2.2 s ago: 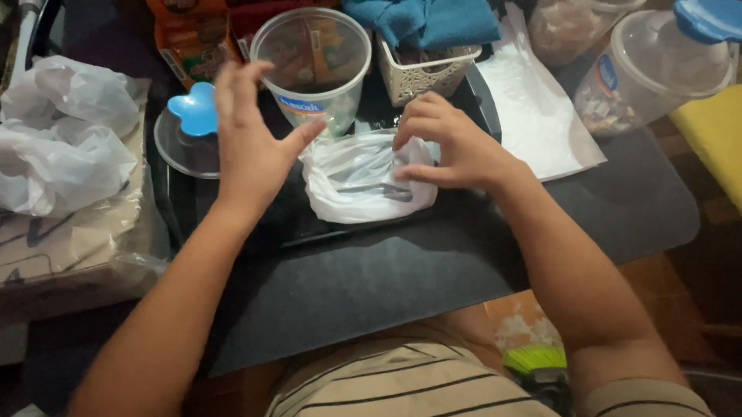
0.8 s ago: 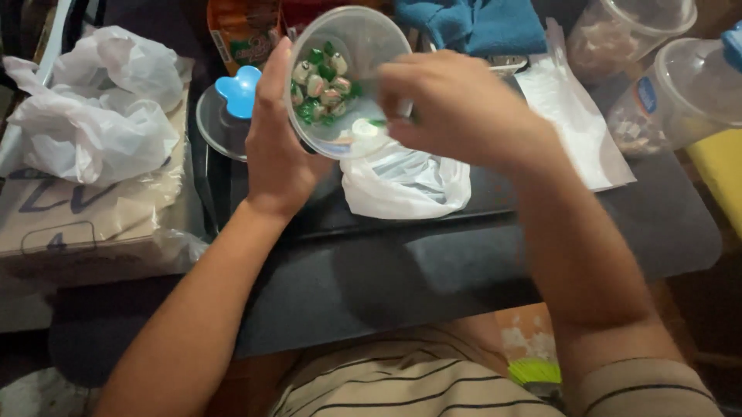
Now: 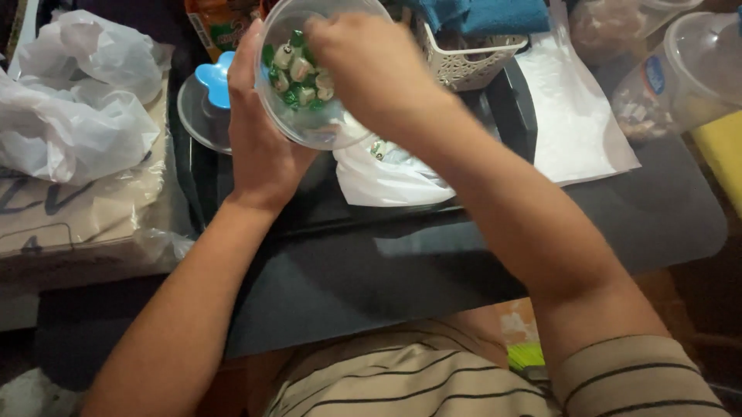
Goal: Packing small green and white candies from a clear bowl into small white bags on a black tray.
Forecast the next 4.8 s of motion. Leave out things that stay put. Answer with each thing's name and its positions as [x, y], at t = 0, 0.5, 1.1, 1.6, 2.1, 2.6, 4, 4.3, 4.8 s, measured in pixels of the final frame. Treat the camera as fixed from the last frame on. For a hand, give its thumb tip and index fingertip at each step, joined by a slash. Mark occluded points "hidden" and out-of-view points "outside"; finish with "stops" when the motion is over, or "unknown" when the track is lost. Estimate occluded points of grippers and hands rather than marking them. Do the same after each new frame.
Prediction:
clear plastic container: [322, 74] [343, 79] [338, 77] [356, 86] [372, 97] [347, 78] [368, 92] [354, 83] [371, 91]
green and white wrapped candies: [297, 74] [307, 74] [311, 81] [324, 97] [336, 123] [408, 149] stops
left hand: [341, 111]/[251, 42] [334, 99]/[271, 47] [346, 110]/[269, 48] [352, 113]/[301, 58] [367, 142]/[304, 64] [349, 112]/[277, 48] [358, 125]/[309, 66] [351, 111]/[284, 54] [359, 135]/[312, 68]
right hand: [349, 63]/[326, 42] [342, 95]/[338, 93] [417, 95]/[398, 93] [384, 112]/[355, 88] [358, 93]/[322, 71] [443, 100]/[436, 102] [354, 130]/[356, 102] [461, 115]/[429, 106] [360, 131]/[350, 99]

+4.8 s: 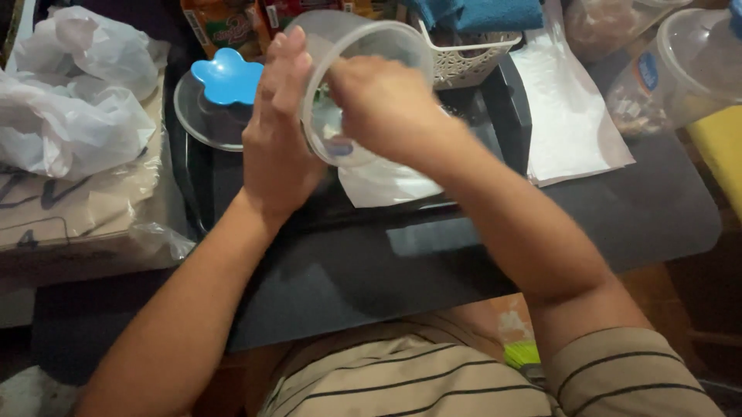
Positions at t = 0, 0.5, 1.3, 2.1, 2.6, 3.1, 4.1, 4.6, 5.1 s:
clear plastic container: [359, 83] [364, 86] [343, 41] [350, 37] stops
small white plastic bag: [385, 183] [385, 183] [403, 158] [445, 110] [470, 123] [511, 137] [473, 137] [459, 148] [447, 150]
left hand: [350, 129]/[302, 62] [355, 137]/[310, 65] [360, 100]/[266, 17] [329, 90]/outside [429, 13]/[493, 40] [524, 145]/[517, 115] [459, 71]/[468, 33] [458, 70]/[459, 86] [454, 124]/[420, 116]
right hand: [353, 126]/[342, 95] [355, 101]/[329, 93] [457, 121]/[441, 122] [543, 89]/[538, 43] [506, 115]/[515, 97] [555, 129]/[437, 59] [466, 81]/[452, 72] [473, 90]/[491, 52] [500, 70]/[502, 63]

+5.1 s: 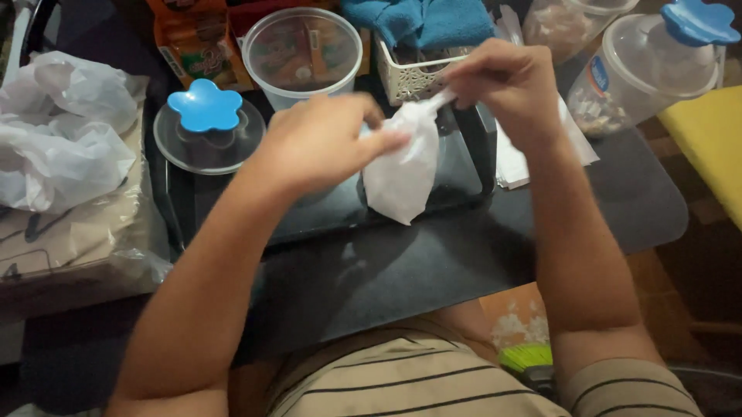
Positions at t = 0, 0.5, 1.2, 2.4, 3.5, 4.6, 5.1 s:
clear plastic container: [303, 60] [303, 60] [303, 60] [303, 60] [396, 90] [677, 175] [657, 169]
clear lid with blue flower knob: [209, 125] [209, 125] [209, 125] [202, 53] [396, 54] [730, 143] [705, 135]
small white plastic bag: [402, 160] [403, 162] [8, 71] hidden hidden hidden hidden
clear plastic container: [638, 76] [638, 76] [638, 76] [638, 76] [638, 76] [638, 76] [654, 65]
clear lid with blue flower knob: [675, 44] [675, 44] [675, 44] [675, 44] [675, 44] [675, 44] [616, 47]
brown and white wrapped candies: [598, 114] [598, 114] [598, 114] [598, 114] [598, 114] [598, 114] [558, 118]
left hand: [405, 135]/[378, 129] [381, 161]/[378, 149] outside [230, 69]/[145, 79] [405, 108]/outside [413, 223]/[425, 165] [393, 226]/[406, 169]
right hand: [448, 82]/[447, 75] [430, 131]/[425, 127] [426, 142]/[417, 127] [390, 147]/[384, 128] [369, 135]/[447, 38] outside [670, 151]/[674, 152]

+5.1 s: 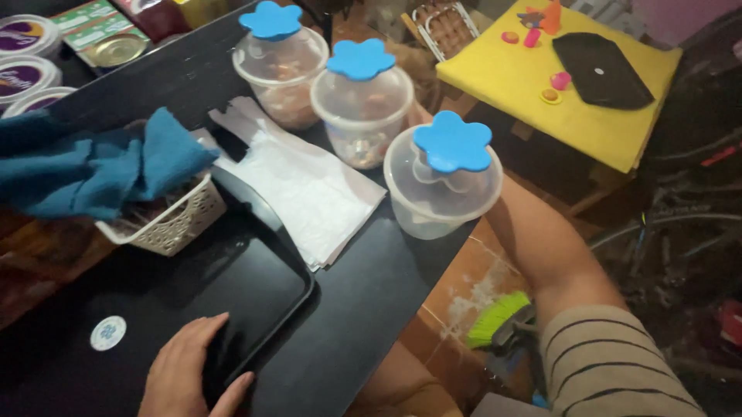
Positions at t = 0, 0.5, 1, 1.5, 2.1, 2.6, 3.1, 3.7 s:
clear plastic container: [361, 118] [317, 126] [152, 311] [152, 309] [144, 308] [124, 352] [120, 327] [38, 329]
clear lid with blue flower knob: [361, 79] [288, 140] [95, 304] [92, 301] outside [20, 282] [72, 226] [72, 226]
brown and white wrapped candies: [363, 148] [409, 84] [175, 331] [168, 333] [133, 366] [180, 367] [177, 329] outside
left hand: [246, 381]/[222, 318] [239, 381]/[210, 326] [197, 380]/[161, 338] [188, 373]/[123, 333] outside unknown
right hand: [456, 129]/[460, 126] [424, 116]/[428, 37] [307, 335]/[331, 306] [420, 218]/[468, 173] outside/[94, 317] outside/[85, 318] [158, 395]/[115, 299] [66, 398]/outside

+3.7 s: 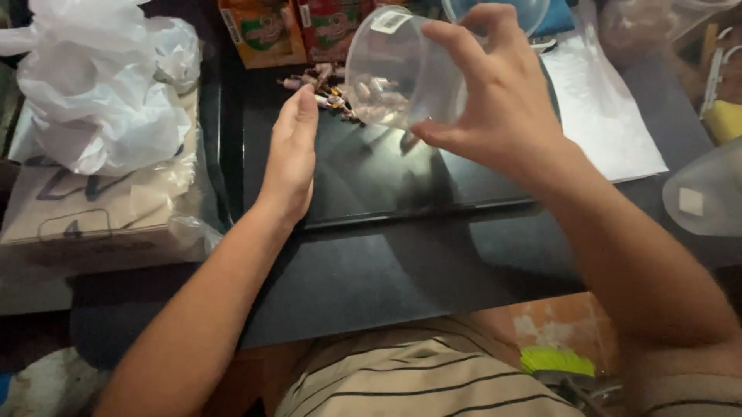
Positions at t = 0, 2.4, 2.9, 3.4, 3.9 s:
clear plastic container: [400, 72] [383, 118] [378, 108] [344, 53] [446, 136]
brown and white wrapped candies: [342, 95] [313, 77] stops
blue cloth: [556, 19] outside outside outside [436, 62]
left hand: [306, 94]/[311, 85] [386, 162]/[387, 109] [385, 149]/[382, 94] [367, 120]/[349, 51] [427, 172]/[472, 119]
right hand: [417, 128]/[429, 27] outside unknown

